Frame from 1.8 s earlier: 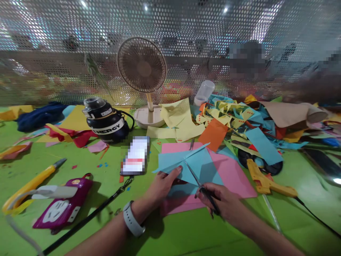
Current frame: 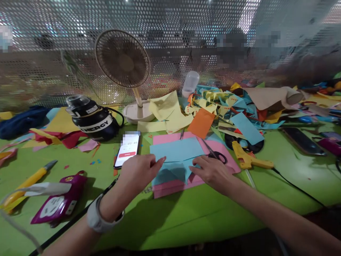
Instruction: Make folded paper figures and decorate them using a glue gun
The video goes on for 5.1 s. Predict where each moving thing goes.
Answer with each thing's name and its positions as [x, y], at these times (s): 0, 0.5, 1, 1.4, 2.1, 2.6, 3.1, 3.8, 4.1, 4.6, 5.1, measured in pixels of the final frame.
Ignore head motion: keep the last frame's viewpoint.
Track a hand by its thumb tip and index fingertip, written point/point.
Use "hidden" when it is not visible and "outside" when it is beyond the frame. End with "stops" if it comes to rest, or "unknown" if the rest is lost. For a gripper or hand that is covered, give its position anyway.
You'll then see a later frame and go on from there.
left hand: [169, 160]/[156, 174] [175, 161]/[178, 161] [174, 163]/[178, 161] [176, 170]/[179, 162] [178, 177]/[181, 166] [189, 190]/[186, 165] [190, 190]/[186, 166] [190, 189]/[186, 167] [192, 192]/[186, 167] stops
right hand: [199, 167]/[192, 168] [190, 165]/[189, 167] [189, 163]/[188, 166] [188, 163]/[189, 160] [187, 161]/[188, 158] [188, 161]/[188, 159] [188, 161]/[187, 158] [187, 159]/[187, 158] [190, 161]/[191, 162] [189, 161]/[191, 163] [191, 162]/[197, 165]

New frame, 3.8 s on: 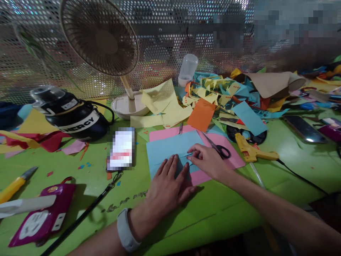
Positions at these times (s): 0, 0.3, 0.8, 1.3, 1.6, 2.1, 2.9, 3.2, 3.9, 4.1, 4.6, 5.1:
right hand: [189, 156]/[188, 154] [191, 158]/[193, 159] [191, 157]/[192, 160] [193, 159]/[199, 162] [191, 159]/[195, 161] [190, 159]/[193, 161] [188, 160]/[193, 161] [186, 160]/[193, 161] [190, 157]/[194, 157] [190, 159]/[194, 158] [188, 166]/[196, 164] [194, 165]/[203, 162]

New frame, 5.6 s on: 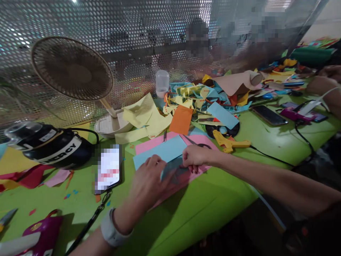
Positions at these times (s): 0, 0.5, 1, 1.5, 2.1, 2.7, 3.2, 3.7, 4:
left hand: [174, 169]/[168, 167] [181, 168]/[170, 183] [173, 173]/[165, 187] [171, 189]/[166, 164] [172, 187]/[168, 164] [164, 174]/[164, 166] [163, 171]/[166, 169] [163, 173]/[167, 170] [166, 184]/[171, 176]
right hand: [179, 169]/[185, 166] [178, 170]/[185, 167] [175, 171]/[185, 167] [177, 178]/[188, 170] [172, 177]/[174, 165] [169, 169]/[174, 172] [171, 168]/[173, 168] [172, 168]/[175, 169] [174, 168]/[174, 170]

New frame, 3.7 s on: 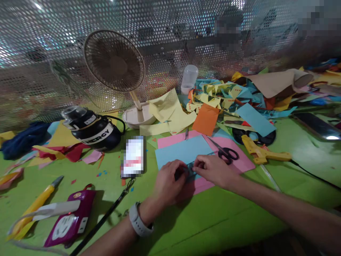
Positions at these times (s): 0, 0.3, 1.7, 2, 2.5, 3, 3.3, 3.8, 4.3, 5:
left hand: [184, 172]/[188, 170] [187, 184]/[193, 177] [188, 177]/[192, 175] [184, 176]/[191, 170] [185, 170]/[189, 171] [185, 174]/[189, 170] [189, 173]/[189, 172] [187, 167]/[187, 169] [187, 169]/[187, 167] [193, 184]/[191, 167]
right hand: [194, 169]/[196, 171] [196, 170]/[195, 171] [196, 166]/[197, 168] [197, 167]/[197, 168] [198, 175]/[190, 169] [193, 189]/[190, 169] [192, 180]/[189, 166] [194, 175]/[190, 163] [194, 178]/[192, 169] [198, 172]/[195, 163]

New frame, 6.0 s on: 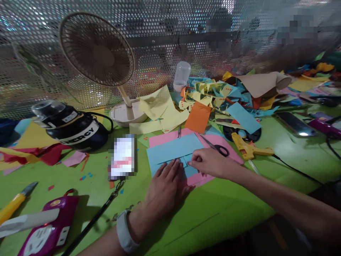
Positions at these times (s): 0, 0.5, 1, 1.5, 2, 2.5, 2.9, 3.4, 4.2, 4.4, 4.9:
light blue folded paper figure: [184, 165] [182, 165] [182, 165] [179, 168] [182, 168] [178, 169] [180, 163] [181, 152] [184, 160] stops
left hand: [190, 185]/[183, 165] [190, 184]/[182, 164] [190, 184]/[182, 165] [178, 181]/[170, 176] [186, 167]/[178, 184] [179, 173]/[166, 189] [177, 158]/[168, 174] [185, 161]/[176, 150] [188, 168]/[174, 169] [187, 168]/[174, 171] [180, 173]/[182, 163]
right hand: [188, 164]/[194, 168] [182, 166]/[192, 166] [180, 169]/[191, 167] [182, 170]/[193, 167] [182, 170]/[192, 167] [182, 170]/[193, 168] [191, 153]/[189, 152] [193, 148]/[192, 151] [197, 164]/[186, 162] [194, 166]/[186, 166] [196, 162]/[188, 163]

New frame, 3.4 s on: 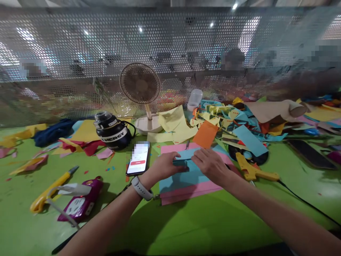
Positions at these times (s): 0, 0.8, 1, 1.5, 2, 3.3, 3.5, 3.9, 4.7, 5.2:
light blue folded paper figure: [185, 160] [187, 167] [188, 168] [188, 168] [189, 168] [191, 165] stops
left hand: [188, 168]/[181, 159] [188, 173]/[178, 174] [189, 175]/[177, 176] [182, 180]/[185, 171] [187, 183]/[185, 174] [186, 184]/[190, 174] [196, 187]/[192, 174] [195, 187]/[191, 174] [199, 188]/[192, 172] [200, 196]/[193, 169]
right hand: [196, 158]/[195, 161] [197, 172]/[188, 170] [195, 174]/[188, 174] [198, 172]/[191, 172] [195, 171]/[193, 172] [195, 165]/[195, 167] [195, 164]/[195, 167] [195, 164]/[195, 166] [196, 164]/[197, 167] [197, 163]/[197, 163]

